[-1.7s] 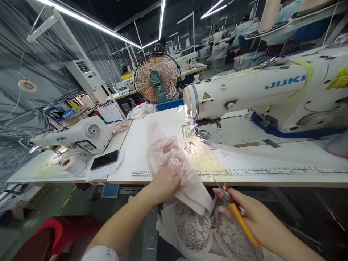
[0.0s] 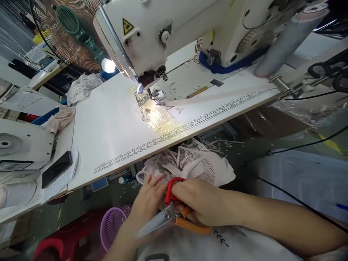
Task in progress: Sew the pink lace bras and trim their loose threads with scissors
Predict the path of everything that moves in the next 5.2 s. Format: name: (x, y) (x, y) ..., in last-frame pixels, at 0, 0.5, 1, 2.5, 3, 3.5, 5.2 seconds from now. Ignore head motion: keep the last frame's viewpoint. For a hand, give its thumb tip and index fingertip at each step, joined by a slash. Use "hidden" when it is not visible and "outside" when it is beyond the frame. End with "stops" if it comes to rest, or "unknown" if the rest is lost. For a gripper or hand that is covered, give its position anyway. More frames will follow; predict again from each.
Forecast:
scissors with red and orange handles: (175, 212) (213, 166) (204, 166) (192, 162) (223, 168) (210, 185) (199, 177)
pink lace bra: (188, 170) (176, 182) (184, 178) (190, 184) (190, 178) (184, 183) (179, 190)
left hand: (165, 211)/(168, 189) (158, 187)/(152, 197) (200, 177)/(196, 180) (194, 176)/(189, 174) (183, 169)/(182, 175) (184, 169)/(179, 177) (170, 186)/(172, 186)
right hand: (187, 206)/(186, 207) (209, 168)/(216, 168) (201, 170)/(208, 167) (195, 168)/(195, 163) (206, 177)/(213, 170) (200, 194)/(213, 190) (196, 181)/(192, 180)

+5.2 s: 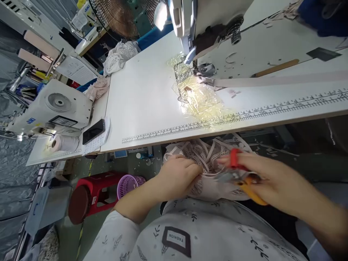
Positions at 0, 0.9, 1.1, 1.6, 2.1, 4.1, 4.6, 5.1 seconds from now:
scissors with red and orange handles: (239, 176) (257, 200) (286, 174) (288, 172) (260, 180) hidden hidden (315, 41)
pink lace bra: (207, 181) (212, 185) (225, 189) (228, 194) (219, 191) (180, 184) (178, 180) (146, 142)
left hand: (198, 174)/(199, 175) (193, 167)/(192, 149) (224, 170)/(228, 146) (239, 171)/(238, 166) (230, 167)/(226, 168) (165, 162)/(171, 160) (157, 157)/(162, 158) (111, 112)/(115, 120)
right hand: (233, 179)/(227, 176) (239, 195)/(245, 195) (251, 178)/(257, 174) (246, 164)/(263, 162) (267, 192)/(260, 187) (196, 162)/(192, 155) (197, 171)/(201, 169) (195, 131)/(200, 137)

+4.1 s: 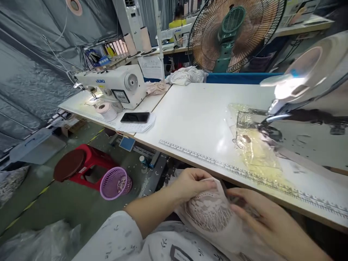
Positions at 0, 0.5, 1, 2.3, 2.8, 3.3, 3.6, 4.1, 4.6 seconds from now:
pink lace bra: (212, 214) (210, 208) (203, 156) (201, 121) (206, 120) (209, 121) (209, 117) (213, 119) (209, 120)
left hand: (223, 186)/(214, 186) (213, 176)/(206, 179) (193, 115)/(186, 122) (236, 137)/(236, 141) (247, 131)/(246, 135) (247, 123)/(242, 128) (246, 123)/(245, 126) (250, 133)/(242, 137) (256, 141)/(255, 135)
right hand: (239, 205)/(232, 195) (230, 213)/(233, 215) (261, 178)/(255, 185) (272, 136)/(263, 141) (295, 160)/(276, 156) unknown

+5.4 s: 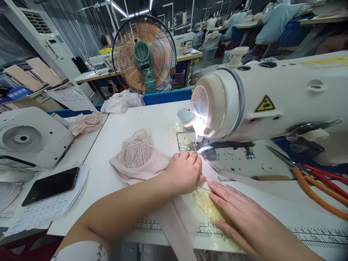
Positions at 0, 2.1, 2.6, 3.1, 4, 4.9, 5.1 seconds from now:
scissors with red and orange handles: (309, 176) (268, 158) (266, 159) (272, 158) stops
pink lace bra: (151, 161) (152, 157) (152, 155) (151, 154) (148, 180) (145, 158) (144, 155)
left hand: (206, 176)/(200, 157) (188, 169)/(201, 173) unknown
right hand: (216, 217)/(208, 196) (276, 163)/(282, 167) (270, 165)/(273, 166) (256, 186)/(256, 187) (223, 210)/(207, 205) (191, 188)/(193, 185) (195, 191)/(195, 183)

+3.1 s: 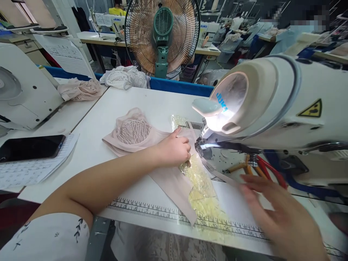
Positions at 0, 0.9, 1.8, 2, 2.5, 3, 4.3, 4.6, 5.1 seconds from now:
pink lace bra: (148, 139) (145, 165) (143, 141) (142, 138) (140, 145) (143, 142) (146, 145) (148, 146) (169, 135)
left hand: (182, 156)/(183, 159) (123, 137)/(131, 132) unknown
right hand: (245, 189)/(244, 189) (217, 205)/(200, 198) (182, 179)/(184, 176) (186, 182)/(187, 175) (192, 185)/(189, 174) (202, 192)/(195, 178) (207, 181)/(203, 171) (204, 179)/(204, 168) (199, 180)/(207, 167)

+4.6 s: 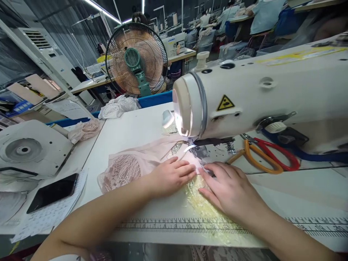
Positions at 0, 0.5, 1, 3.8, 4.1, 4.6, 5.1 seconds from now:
pink lace bra: (140, 165) (145, 151) (137, 160) (154, 138) stops
pink lace bra: hidden hidden hidden (142, 187) (143, 179) (142, 175) (141, 171)
left hand: (187, 180)/(195, 175) (184, 174)/(197, 172) (184, 170)/(191, 169) (104, 168)/(108, 163) (118, 164)/(125, 158) (194, 186)/(188, 166) (197, 172)/(186, 163)
right hand: (200, 181)/(199, 170) (197, 184)/(202, 168) (203, 183)/(200, 173) (190, 178)/(184, 175) (187, 168)/(188, 172) (215, 219)/(204, 204) (209, 210)/(200, 193)

